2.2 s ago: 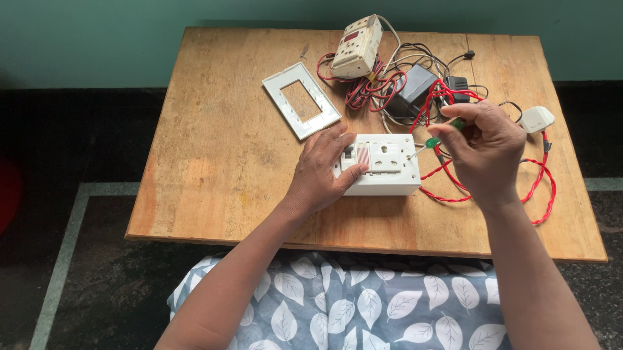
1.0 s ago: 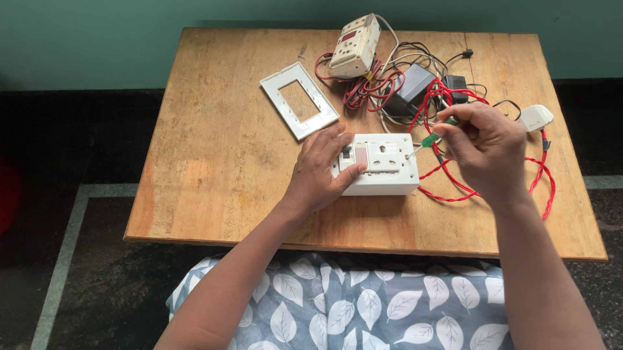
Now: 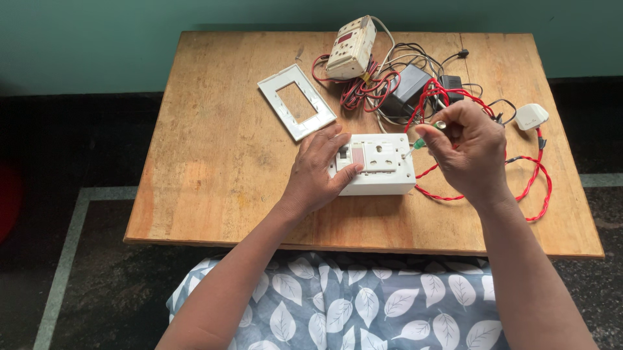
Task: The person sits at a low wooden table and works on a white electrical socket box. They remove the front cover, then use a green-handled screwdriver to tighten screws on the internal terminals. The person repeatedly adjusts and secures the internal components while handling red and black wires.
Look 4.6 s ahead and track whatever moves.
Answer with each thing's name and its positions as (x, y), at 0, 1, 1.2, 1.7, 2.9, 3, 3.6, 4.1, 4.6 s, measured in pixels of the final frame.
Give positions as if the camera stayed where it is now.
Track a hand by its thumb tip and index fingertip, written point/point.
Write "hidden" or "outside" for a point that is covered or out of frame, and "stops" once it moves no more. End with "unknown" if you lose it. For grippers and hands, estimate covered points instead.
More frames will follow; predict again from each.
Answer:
green-handled screwdriver: (422, 141) (426, 139) (424, 142) (423, 141) (428, 140) (431, 138) (444, 137) (445, 136) (436, 141)
white socket box: (369, 164) (368, 163) (370, 164) (370, 164) (370, 164) (368, 164) (388, 169) stops
left hand: (360, 167)/(347, 136) (359, 168)/(347, 135) (360, 167)/(347, 136) (361, 168)/(348, 135) (357, 182)/(343, 128) (353, 189)/(337, 121) (369, 207)/(355, 129) stops
right hand: (422, 128)/(436, 129) (427, 128)/(428, 114) (418, 129)/(423, 109) (420, 126)/(429, 116) (439, 129)/(433, 112) (434, 119)/(437, 115) (458, 127)/(451, 107) (450, 120)/(447, 102) (433, 128)/(442, 124)

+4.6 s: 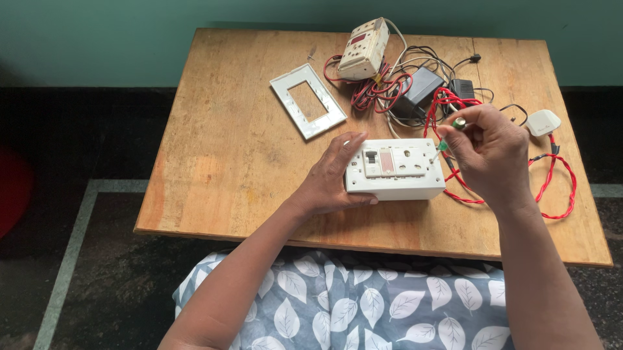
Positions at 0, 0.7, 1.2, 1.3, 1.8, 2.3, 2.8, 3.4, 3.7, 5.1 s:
right hand: (443, 131)/(452, 127) (458, 120)/(469, 120) (460, 133)/(458, 120) (450, 125)/(456, 119) (463, 126)/(454, 113) (456, 120)/(465, 121) (433, 135)/(444, 129) (466, 130)/(455, 117) (452, 119)/(466, 118) (456, 117)/(470, 118)

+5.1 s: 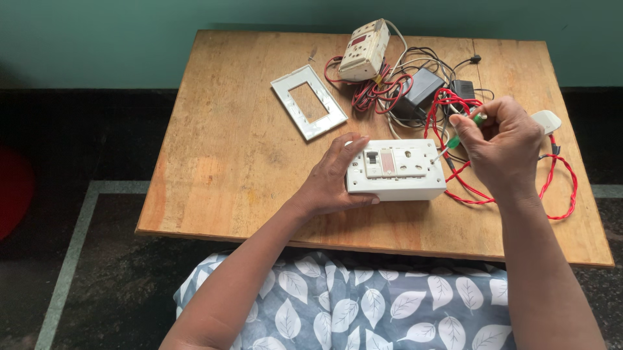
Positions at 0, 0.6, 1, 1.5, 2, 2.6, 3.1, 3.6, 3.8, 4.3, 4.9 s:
green-handled screwdriver: (456, 140) (454, 145) (460, 142) (459, 141) (458, 141) (455, 145) (470, 147) (449, 149) (456, 144) (418, 151) (387, 149)
left hand: (376, 204)/(367, 138) (376, 204)/(367, 138) (375, 203)/(366, 139) (376, 203)/(367, 138) (376, 203)/(367, 138) (375, 203)/(366, 138) (375, 203)/(367, 138) (376, 203)/(368, 138) (376, 203)/(368, 138) (376, 203)/(366, 136) (377, 206)/(360, 127)
right hand: (456, 116)/(470, 117) (454, 134)/(456, 131) (461, 125)/(466, 120) (463, 126)/(464, 121) (475, 132)/(462, 121) (464, 139)/(456, 119) (474, 117)/(489, 130) (452, 142)/(444, 129) (454, 128)/(457, 119) (430, 151)/(432, 123) (398, 150)/(397, 130)

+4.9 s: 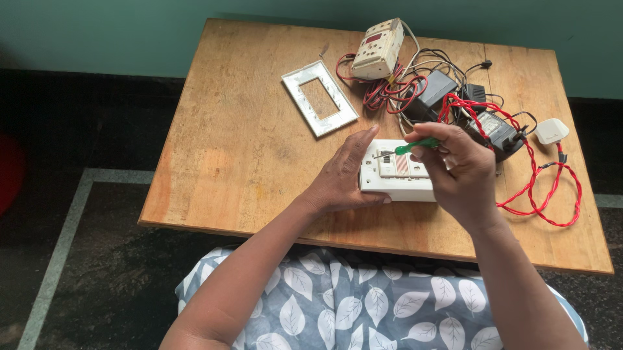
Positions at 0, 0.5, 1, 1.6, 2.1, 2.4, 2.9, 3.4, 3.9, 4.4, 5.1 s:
green-handled screwdriver: (405, 149) (400, 152) (395, 153) (396, 153) (395, 155) (393, 155) (394, 149) (391, 154) (386, 154) (389, 148) (391, 151)
right hand: (417, 150)/(417, 130) (411, 150)/(410, 133) (406, 148)/(403, 130) (409, 149)/(404, 131) (409, 151)/(402, 132) (406, 149)/(403, 140) (406, 146)/(402, 117) (389, 142)/(408, 142) (390, 148)/(391, 133) (400, 146)/(391, 111) (395, 142)/(394, 119)

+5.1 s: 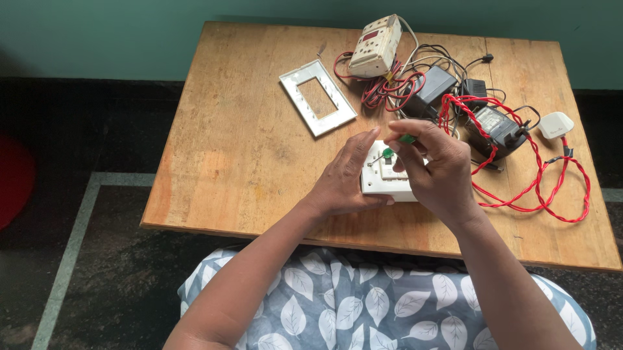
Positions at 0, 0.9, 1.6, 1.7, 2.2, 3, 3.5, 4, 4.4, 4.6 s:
right hand: (392, 143)/(390, 120) (380, 157)/(383, 139) (377, 162)/(371, 140) (380, 151)/(372, 127) (398, 144)/(399, 123) (393, 148)/(388, 128) (390, 150)/(391, 135) (384, 144)/(403, 140) (393, 149)/(394, 130) (382, 144)/(393, 130)

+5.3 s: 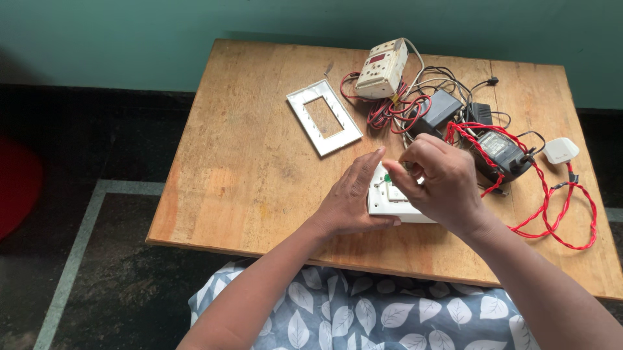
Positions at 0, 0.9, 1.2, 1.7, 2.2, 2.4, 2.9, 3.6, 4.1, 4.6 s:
green-handled screwdriver: (389, 176) (405, 160) (405, 174) (400, 171) (397, 173) (389, 173) (386, 169) (385, 175) (391, 177) (392, 166)
right hand: (389, 162)/(411, 166) (422, 164)/(416, 156) (420, 172)/(414, 161) (413, 169)/(409, 160) (411, 171)/(406, 166) (395, 168)/(393, 163) (385, 154)/(392, 148) (386, 165)/(406, 166) (395, 166)/(387, 154) (374, 169)/(384, 146)

